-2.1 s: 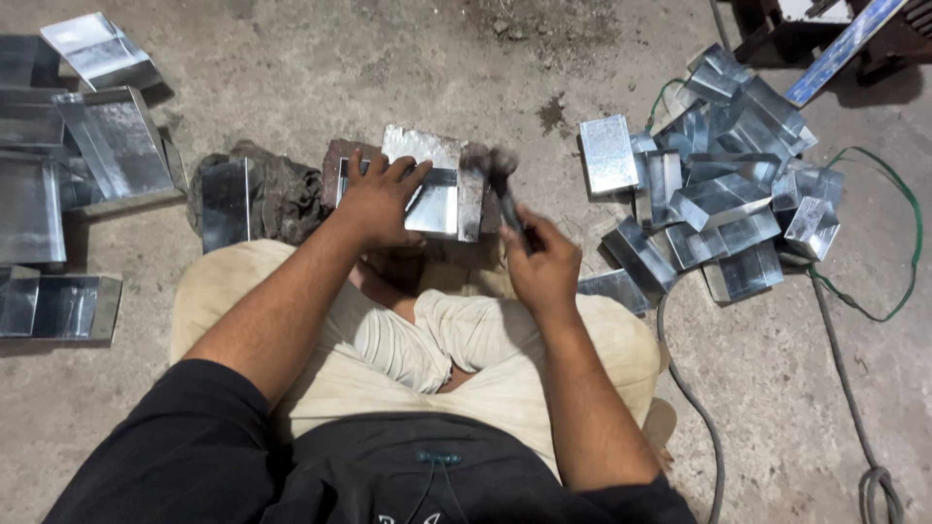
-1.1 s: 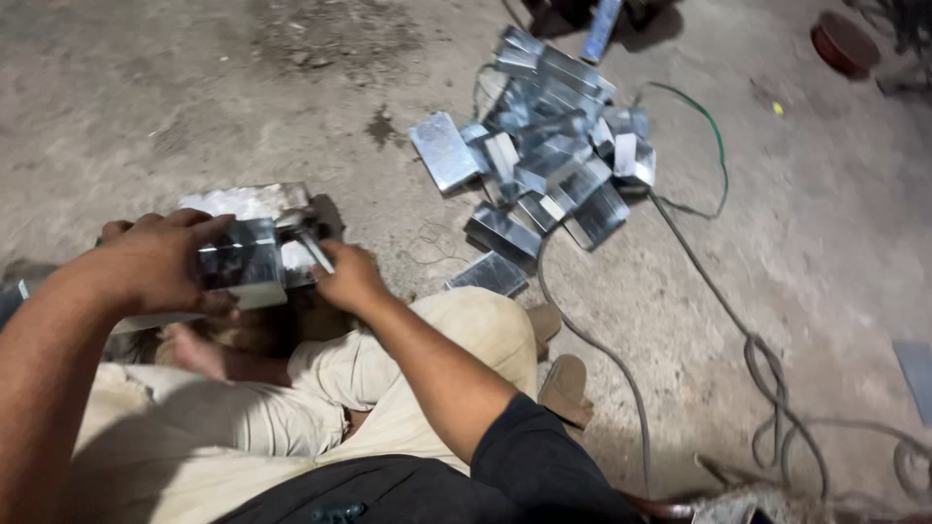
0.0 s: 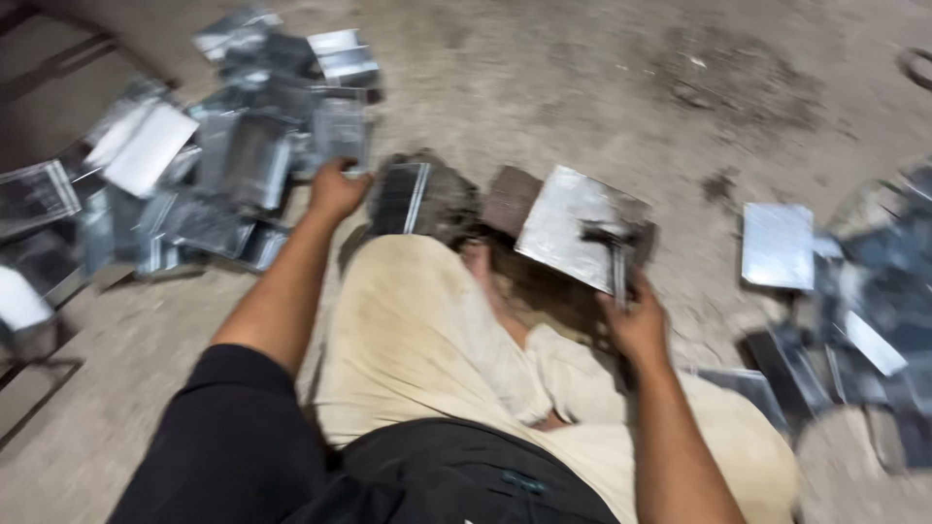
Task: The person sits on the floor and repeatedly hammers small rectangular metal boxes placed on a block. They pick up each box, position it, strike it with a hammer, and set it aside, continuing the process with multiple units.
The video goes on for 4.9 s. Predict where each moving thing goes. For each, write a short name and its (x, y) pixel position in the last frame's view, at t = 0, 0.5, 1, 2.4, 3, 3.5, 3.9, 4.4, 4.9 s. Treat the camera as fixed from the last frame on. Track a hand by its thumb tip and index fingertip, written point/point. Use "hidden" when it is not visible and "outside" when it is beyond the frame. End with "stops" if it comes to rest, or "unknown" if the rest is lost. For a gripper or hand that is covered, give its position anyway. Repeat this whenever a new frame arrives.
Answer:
ball-peen hammer: (617, 269) (596, 258) (587, 270) (783, 247) (682, 183) (626, 241) (649, 257) (654, 255) (654, 264)
rectangular metal box: (398, 199) (338, 179) (297, 162) (630, 238) (617, 245) (593, 223) (581, 234) (579, 223) (594, 230)
left hand: (372, 173)/(353, 159) (395, 218)/(334, 175) (266, 160)/(299, 158) (541, 195)/(556, 177) (536, 212)/(558, 182) (533, 207)/(549, 199) (538, 192)/(540, 176) (547, 224)/(530, 166) (527, 261)/(531, 173)
right hand: (603, 299)/(635, 273) (592, 283)/(614, 260) (582, 287)/(594, 269) (747, 286)/(800, 256) (667, 228)/(707, 172) (624, 270)/(635, 234) (637, 279)/(662, 247) (639, 279)/(654, 260) (639, 286)/(662, 266)

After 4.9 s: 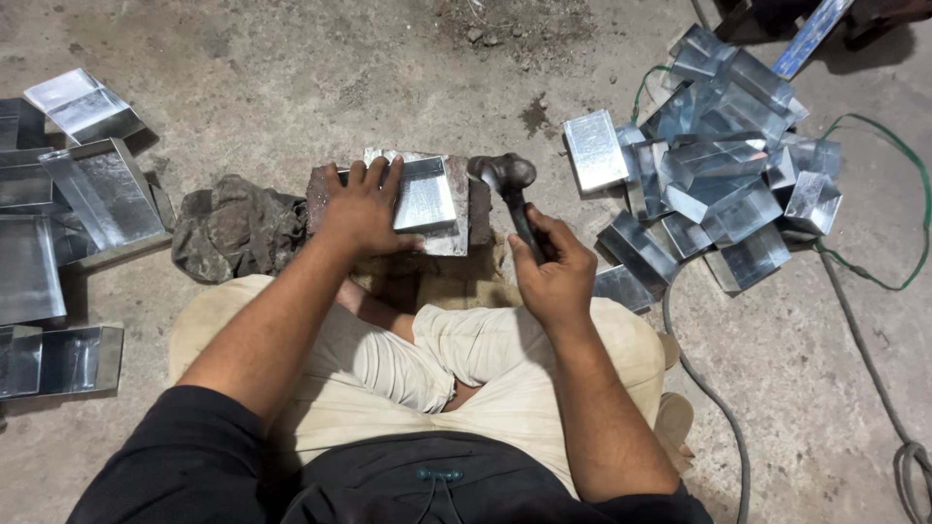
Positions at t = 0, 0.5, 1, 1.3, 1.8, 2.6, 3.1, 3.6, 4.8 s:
ball-peen hammer: (518, 211) (656, 189) (496, 211) (532, 201) (506, 180) (531, 201) (505, 221) (528, 220) (427, 124)
rectangular metal box: (393, 196) (381, 223) (385, 225) (402, 182) (404, 169) (384, 197) (381, 198) (391, 214) (432, 205)
left hand: (419, 245)/(395, 158) (389, 210)/(378, 192) (396, 218)/(365, 179) (410, 224)/(364, 135) (416, 218)/(369, 136) (392, 242)/(385, 156) (416, 223)/(372, 156) (387, 199)/(336, 133) (408, 208)/(395, 173)
right hand: (512, 236)/(526, 211) (613, 216)/(648, 205) (495, 239)/(501, 210) (530, 230)/(548, 190) (502, 210)/(507, 181) (523, 227)/(537, 200) (502, 241)/(509, 211) (519, 233)/(531, 209) (436, 158)/(431, 112)

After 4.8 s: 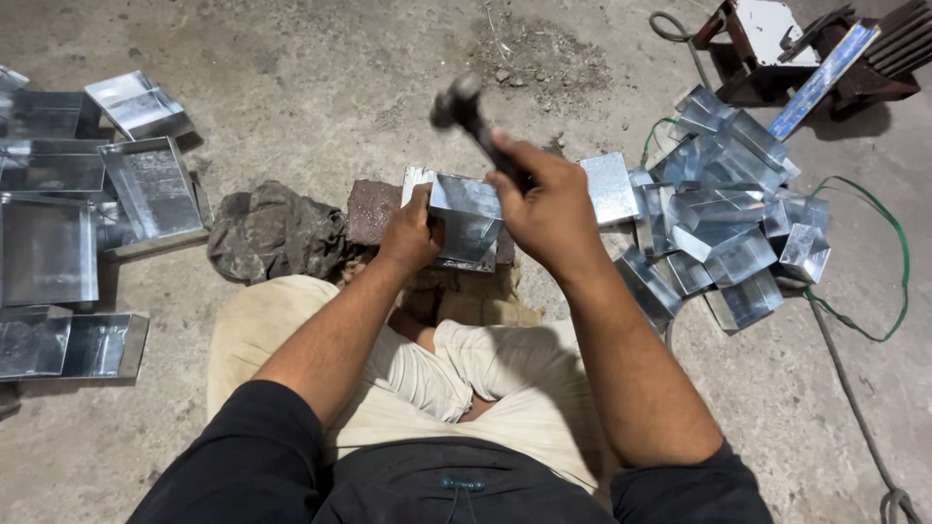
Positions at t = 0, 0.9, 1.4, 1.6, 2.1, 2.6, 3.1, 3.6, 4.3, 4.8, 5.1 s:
ball-peen hammer: (491, 146) (747, 192) (562, 214) (523, 229) (520, 251) (507, 222) (496, 234) (492, 243) (504, 242) (581, 215) (821, 258)
rectangular metal box: (463, 221) (413, 205) (413, 207) (416, 204) (411, 227) (409, 227) (412, 215) (412, 205) (416, 202) (418, 222) (388, 227)
left hand: (440, 223)/(432, 189) (428, 206)/(440, 197) (432, 204)/(440, 201) (434, 204)/(441, 202) (421, 202)/(436, 190) (443, 233)/(436, 185) (443, 214)/(434, 173) (439, 201)/(427, 163) (442, 199)/(425, 161) (413, 248)/(411, 159) (400, 212)/(382, 220)
right hand: (495, 176)/(497, 135) (689, 209)/(731, 199) (545, 239)/(557, 224) (523, 251)/(532, 227) (514, 268)/(526, 240) (506, 235)/(514, 208) (500, 250)/(506, 226) (497, 260)/(505, 236) (504, 261)/(511, 241) (573, 245)/(595, 215) (737, 272)/(795, 270)

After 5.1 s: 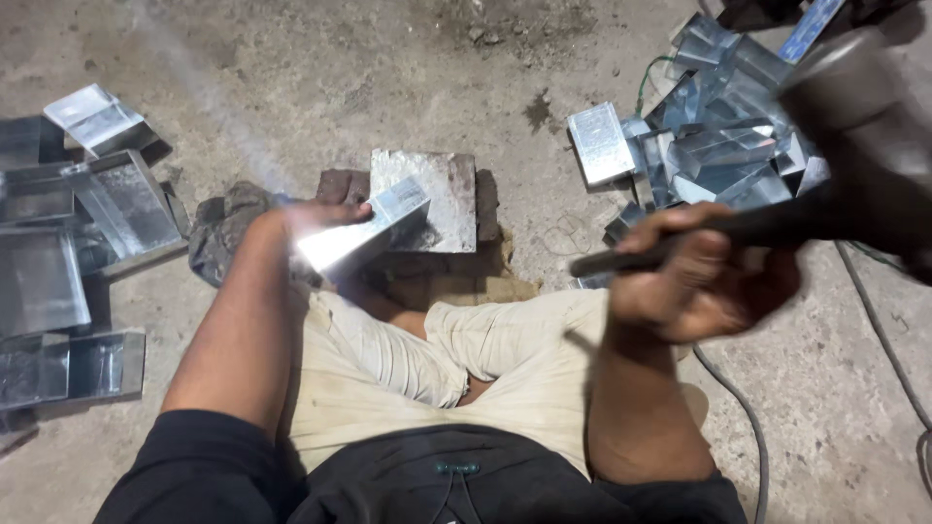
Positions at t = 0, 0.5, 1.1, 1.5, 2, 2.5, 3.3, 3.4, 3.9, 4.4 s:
ball-peen hammer: (786, 221) (482, 216) (532, 232) (594, 87) (431, 131) (455, 86) (535, 216) (523, 219) (516, 214) (517, 222)
rectangular metal box: (364, 229) (374, 236) (406, 238) (445, 208) (445, 205) (451, 205) (421, 234) (407, 244) (383, 206) (385, 211)
left hand: (370, 212)/(361, 221) (379, 224)/(352, 183) (383, 213)/(383, 202) (418, 214)/(408, 177) (419, 213)/(407, 180) (420, 212)/(409, 182) (403, 213)/(404, 188) (392, 215)/(400, 205) (416, 195)/(381, 164) (414, 219)/(383, 172)
right hand: (699, 245)/(759, 238) (479, 239)/(484, 215) (520, 257)/(538, 218) (569, 153)/(602, 118) (452, 182)/(442, 137) (460, 160)/(459, 113) (517, 236)/(535, 211) (511, 239)/(528, 213) (512, 244)/(523, 212) (509, 243)/(520, 212)

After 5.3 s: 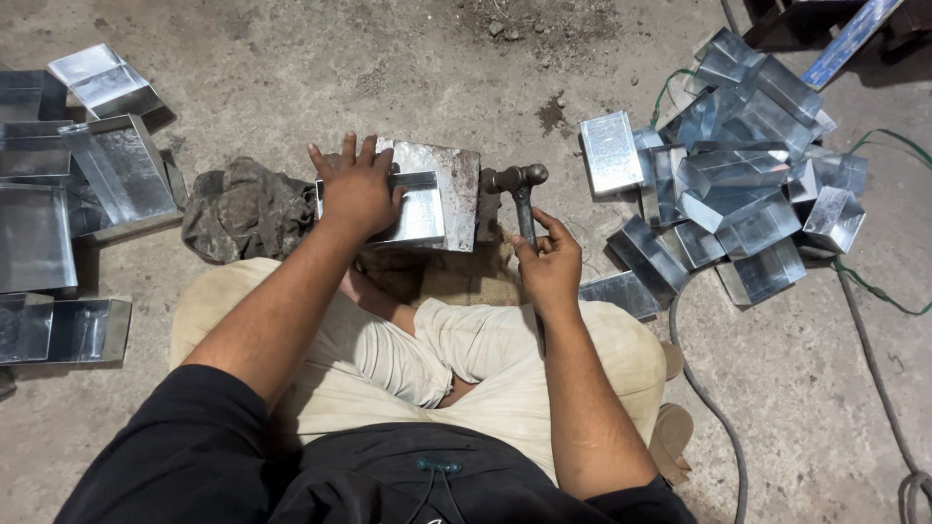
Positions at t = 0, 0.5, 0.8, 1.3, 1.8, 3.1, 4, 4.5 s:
ball-peen hammer: (524, 215) (557, 175) (659, 88) (436, 98) (437, 150) (517, 214) (490, 226) (479, 243)
rectangular metal box: (382, 210) (424, 182) (452, 187) (451, 187) (443, 193) (387, 194) (380, 231) (836, 124)
left hand: (397, 192)/(386, 152) (403, 181)/(394, 136) (422, 199)/(410, 155) (423, 194)/(411, 155) (417, 196)/(409, 159) (409, 242)/(395, 150) (396, 240)/(390, 176) (761, 158)/(870, 46)
right hand: (514, 238)/(529, 209) (546, 217)/(568, 170) (567, 135)/(605, 123) (434, 151)/(442, 109) (444, 185)/(450, 143) (512, 237)/(527, 210) (483, 242)/(494, 226) (468, 248)/(475, 224)

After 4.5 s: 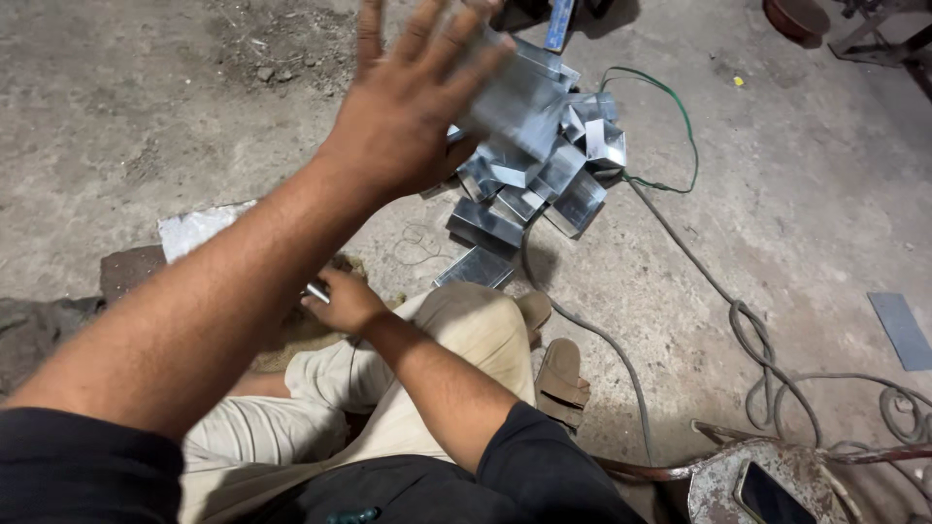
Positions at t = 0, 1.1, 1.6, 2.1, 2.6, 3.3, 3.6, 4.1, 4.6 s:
ball-peen hammer: (316, 293) (344, 260) (322, 251) (322, 248) (322, 250) (325, 256) (325, 260) stops
rectangular metal box: outside outside outside outside outside outside outside outside (134, 248)
left hand: (481, 145)/(500, 43) outside outside outside outside (4, 431)/outside outside outside (132, 285)/(144, 280)
right hand: (305, 302)/(306, 275) (353, 285)/(352, 251) (334, 276)/(331, 244) (331, 273)/(327, 241) (330, 275)/(326, 242) (328, 281)/(326, 243) (329, 287)/(328, 246) (324, 284)/(325, 262) (334, 299)/(335, 270)

